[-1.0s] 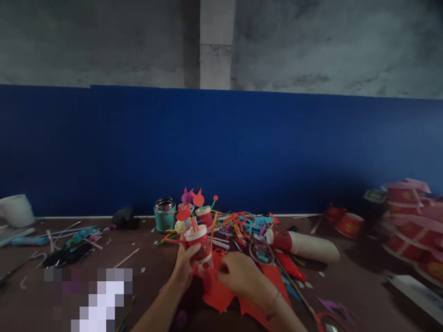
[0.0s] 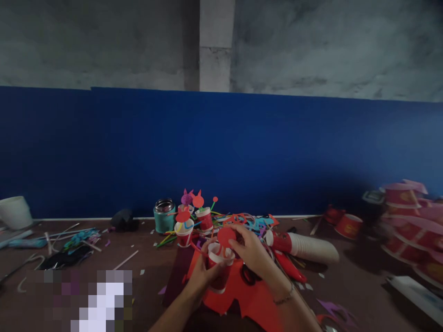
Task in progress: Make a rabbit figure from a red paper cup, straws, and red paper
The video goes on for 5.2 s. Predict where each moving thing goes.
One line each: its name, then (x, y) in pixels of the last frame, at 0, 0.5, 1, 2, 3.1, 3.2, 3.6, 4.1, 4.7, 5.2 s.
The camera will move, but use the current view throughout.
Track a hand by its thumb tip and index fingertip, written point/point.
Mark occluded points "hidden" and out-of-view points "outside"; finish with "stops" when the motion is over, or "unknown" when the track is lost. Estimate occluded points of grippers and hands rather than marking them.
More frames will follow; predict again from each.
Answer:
red paper cup with straws: (219, 267) (220, 269) (221, 270) (223, 273) (224, 273) (224, 273) (222, 272) (224, 274) (224, 275) (220, 265)
red paper rabbit head cutout: (226, 236) (228, 240) (228, 240) (229, 242) (231, 242) (231, 242) (228, 238) (231, 245) (231, 246) (219, 230)
left hand: (226, 260)/(216, 236) (228, 262)/(218, 238) (228, 265)/(219, 239) (231, 266)/(220, 239) (231, 266)/(220, 238) (232, 267)/(221, 238) (229, 264)/(218, 237) (233, 271)/(221, 239) (233, 272)/(222, 240) (220, 253)/(213, 236)
right hand: (233, 240)/(224, 227) (235, 242)/(223, 234) (234, 241)/(224, 235) (235, 244)/(224, 236) (228, 245)/(226, 230) (228, 243)/(225, 231) (227, 244)/(226, 225) (229, 250)/(228, 251) (229, 247)/(229, 254) (232, 232)/(231, 224)

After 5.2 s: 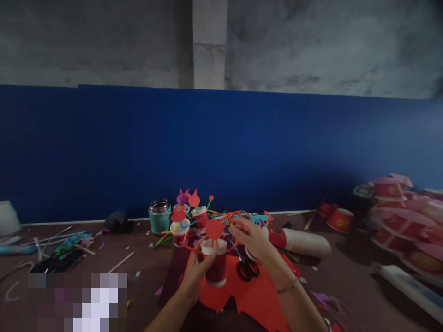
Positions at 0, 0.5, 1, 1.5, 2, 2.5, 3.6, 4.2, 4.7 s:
red paper cup with straws: (215, 263) (220, 240) (238, 298) (234, 308) (237, 296) stops
red paper rabbit head cutout: (215, 229) (219, 211) (217, 263) (211, 284) (218, 271) stops
left hand: (216, 251)/(209, 234) (211, 250)/(212, 239) (209, 283)/(219, 255) (207, 245)/(204, 250) (216, 235)/(213, 233) (217, 244)/(221, 223) (215, 238)/(218, 241) (215, 239)/(219, 241) (212, 227)/(214, 237)
right hand: (228, 230)/(227, 222) (219, 248)/(216, 238) (251, 317)/(237, 300) (244, 322)/(245, 317) (256, 251)/(251, 254) (224, 235)/(225, 237) (219, 238)/(222, 241) (219, 238)/(224, 243) unknown

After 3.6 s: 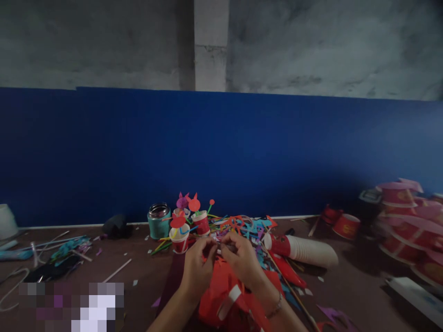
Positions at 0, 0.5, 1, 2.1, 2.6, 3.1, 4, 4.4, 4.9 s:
left hand: (216, 246)/(219, 250) (216, 248)/(220, 249) (213, 235)/(214, 245) (203, 232)/(201, 229) (210, 235)/(207, 227) (209, 234)/(205, 227) (211, 237)/(205, 228) (213, 238)/(206, 229) (215, 238)/(210, 231)

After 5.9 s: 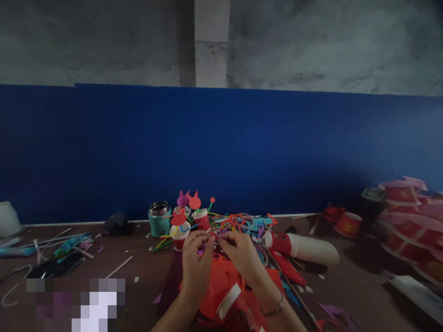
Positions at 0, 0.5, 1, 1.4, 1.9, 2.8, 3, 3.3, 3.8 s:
left hand: (211, 237)/(215, 242) (213, 237)/(216, 243) (215, 237)/(218, 243) (214, 238)/(218, 244) (212, 235)/(214, 238) (216, 264)/(212, 256) (212, 285)/(219, 260) (216, 283)/(223, 253) (214, 283)/(223, 253)
right hand: (217, 239)/(215, 248) (217, 240)/(216, 248) (217, 239)/(218, 249) (218, 240)/(218, 248) (229, 240)/(229, 248) (228, 242)/(225, 245) (229, 252)/(225, 252) (230, 257)/(225, 256) (229, 258)/(226, 258)

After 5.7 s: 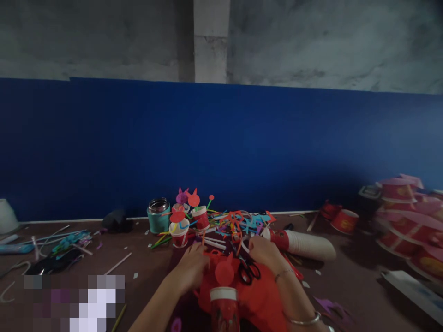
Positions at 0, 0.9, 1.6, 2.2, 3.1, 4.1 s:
small white tape strip: (245, 246) (223, 233) (220, 232) (218, 235) hidden hidden
left hand: (201, 273)/(211, 273) (206, 268)/(210, 262) (214, 243)/(222, 233) (214, 241)/(217, 243) (208, 229)/(213, 234) (209, 268)/(211, 266)
right hand: (255, 252)/(249, 253) (227, 240)/(226, 242) (226, 247)/(220, 247) (222, 241)/(219, 247) (243, 242)/(240, 247) (227, 235)/(226, 241)

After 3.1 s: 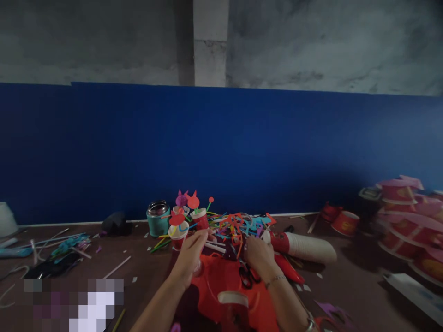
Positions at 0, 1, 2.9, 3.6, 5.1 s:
left hand: (208, 231)/(213, 236) (208, 271)/(210, 269) (215, 240)/(210, 241) (218, 241)/(215, 242) (213, 240)/(216, 246)
right hand: (243, 244)/(240, 250) (226, 238)/(225, 244) (217, 242)/(221, 252) (215, 240)/(218, 248) (217, 239)/(213, 246)

